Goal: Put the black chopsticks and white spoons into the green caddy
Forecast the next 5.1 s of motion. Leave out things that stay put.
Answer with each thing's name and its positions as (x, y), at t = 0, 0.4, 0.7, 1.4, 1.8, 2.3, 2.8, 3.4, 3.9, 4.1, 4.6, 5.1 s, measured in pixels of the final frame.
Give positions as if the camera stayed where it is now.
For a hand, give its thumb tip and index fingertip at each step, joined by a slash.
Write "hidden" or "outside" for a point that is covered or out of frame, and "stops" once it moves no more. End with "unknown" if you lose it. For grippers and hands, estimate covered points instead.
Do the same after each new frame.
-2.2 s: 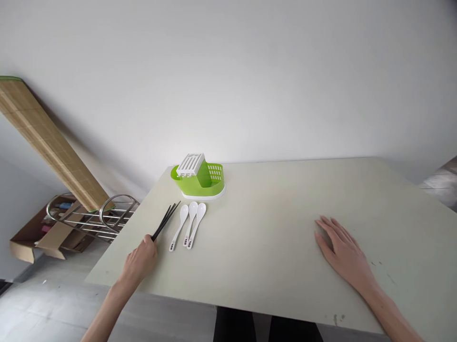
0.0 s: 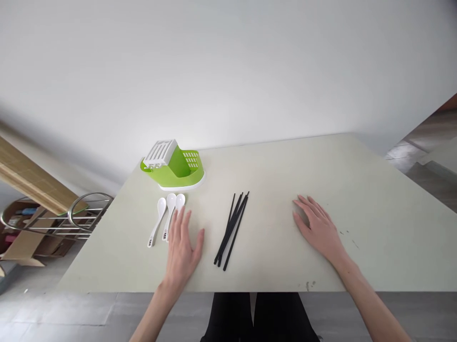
green utensil caddy: (174, 167) (174, 167) (174, 167) (174, 167) (174, 167) (174, 167) (174, 167) (212, 162) (252, 160) stops
white spoon: (180, 203) (180, 203) (173, 207) (265, 212) (272, 211) (273, 221) stops
white spoon: (170, 211) (170, 211) (169, 207) (261, 211) (269, 210) (263, 219) stops
white spoon: (159, 218) (159, 218) (166, 209) (257, 212) (266, 209) (252, 220) stops
left hand: (202, 231)/(191, 210) (174, 230)/(152, 219) (168, 224)/(163, 222) (247, 232)/(252, 229) (253, 229)/(260, 221) (265, 236)/(259, 214) (166, 159)/(159, 145) (209, 154)/(206, 144) (256, 151)/(256, 140) (258, 151)/(259, 140) (211, 173)/(213, 176) (229, 218)/(215, 221)

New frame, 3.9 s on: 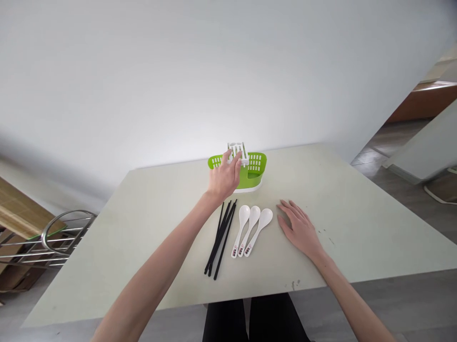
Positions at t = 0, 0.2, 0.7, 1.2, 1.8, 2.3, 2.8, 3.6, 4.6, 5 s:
pair of black chopsticks: (218, 237) (218, 237) (218, 237) (218, 237) (218, 237) (218, 237) (214, 235) (206, 231) (208, 227) (216, 231)
left hand: (240, 163)/(241, 153) (242, 163)/(243, 153) (200, 185)/(204, 188) (220, 227)/(206, 231) (222, 232)/(210, 233) (221, 231)/(209, 232) (216, 230)/(210, 231) (208, 229)/(207, 233) (211, 225)/(212, 223) (217, 232)/(219, 230)
right hand: (281, 218)/(278, 207) (281, 218)/(277, 206) (281, 216)/(277, 206) (281, 216)/(277, 206) (281, 217)/(277, 206) (282, 217)/(278, 206) (282, 216)/(278, 206) (283, 216)/(278, 206) (231, 250)/(222, 246) (234, 256)/(223, 259)

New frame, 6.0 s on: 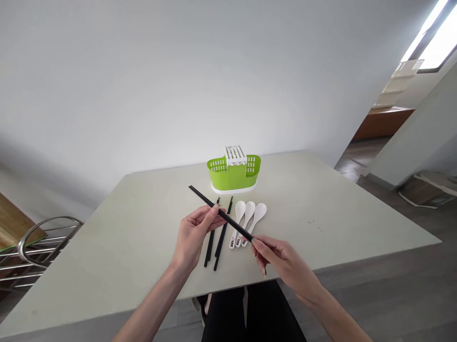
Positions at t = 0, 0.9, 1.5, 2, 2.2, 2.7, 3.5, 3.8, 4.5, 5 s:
pair of black chopsticks: (221, 213) (205, 136) (219, 152) stops
pair of black chopsticks: (211, 238) (211, 238) (211, 238) (211, 238) (211, 238) (211, 238) (207, 218) (200, 215) (182, 190) (184, 194)
left hand: (218, 208)/(222, 212) (206, 128)/(201, 133) (224, 151)/(218, 153) (221, 148)/(217, 151) (221, 148)/(217, 151) (198, 148)/(196, 150) (202, 222)/(202, 226) (190, 223)/(193, 230) (190, 194)/(185, 192) (189, 200)/(186, 197)
right hand: (255, 240)/(250, 257) (295, 217)/(290, 217) (295, 216)/(289, 219) (294, 216)/(288, 219) (294, 216)/(288, 219) (295, 216)/(289, 218) (296, 219)/(291, 219) stops

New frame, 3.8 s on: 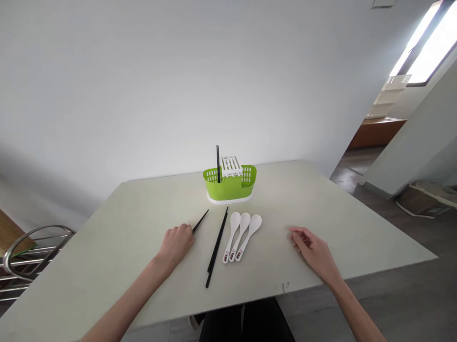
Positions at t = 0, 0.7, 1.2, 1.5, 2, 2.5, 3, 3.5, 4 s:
pair of black chopsticks: (196, 227) (177, 203) (179, 207) (181, 208) (183, 158) (207, 158) (214, 163) stops
left hand: (184, 236)/(188, 242) (184, 207)/(180, 205) (184, 213)/(181, 210) (185, 215)/(183, 212) (193, 168)/(187, 166) (214, 164)/(204, 158) (220, 171)/(211, 165) (220, 171)/(211, 166) (210, 160)/(205, 156)

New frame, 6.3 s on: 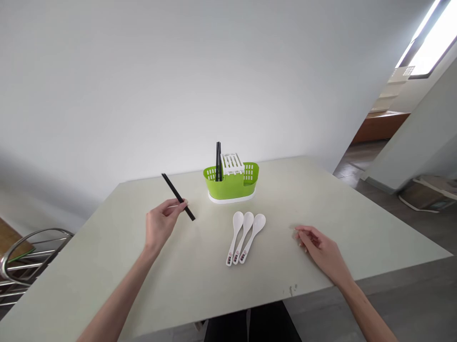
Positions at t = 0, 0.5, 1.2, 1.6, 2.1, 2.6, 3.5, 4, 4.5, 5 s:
pair of black chopsticks: (179, 197) (199, 147) (211, 162) stops
white spoon: (253, 235) (253, 235) (253, 235) (253, 235) (253, 235) (252, 236) (206, 159) (199, 174) (199, 171) (197, 176)
left hand: (187, 202)/(184, 204) (208, 152)/(203, 153) (218, 172)/(209, 165) (212, 167)/(207, 161) (209, 218)/(208, 224) (198, 217)/(200, 224) stops
right hand: (300, 232)/(296, 232) (298, 230)/(293, 231) (298, 229)/(292, 230) (298, 230)/(293, 231) (296, 231)/(293, 232) (257, 218)/(261, 224) (219, 139)/(225, 141) (199, 167)/(206, 169) (198, 173)/(200, 169) (231, 187)/(234, 191)

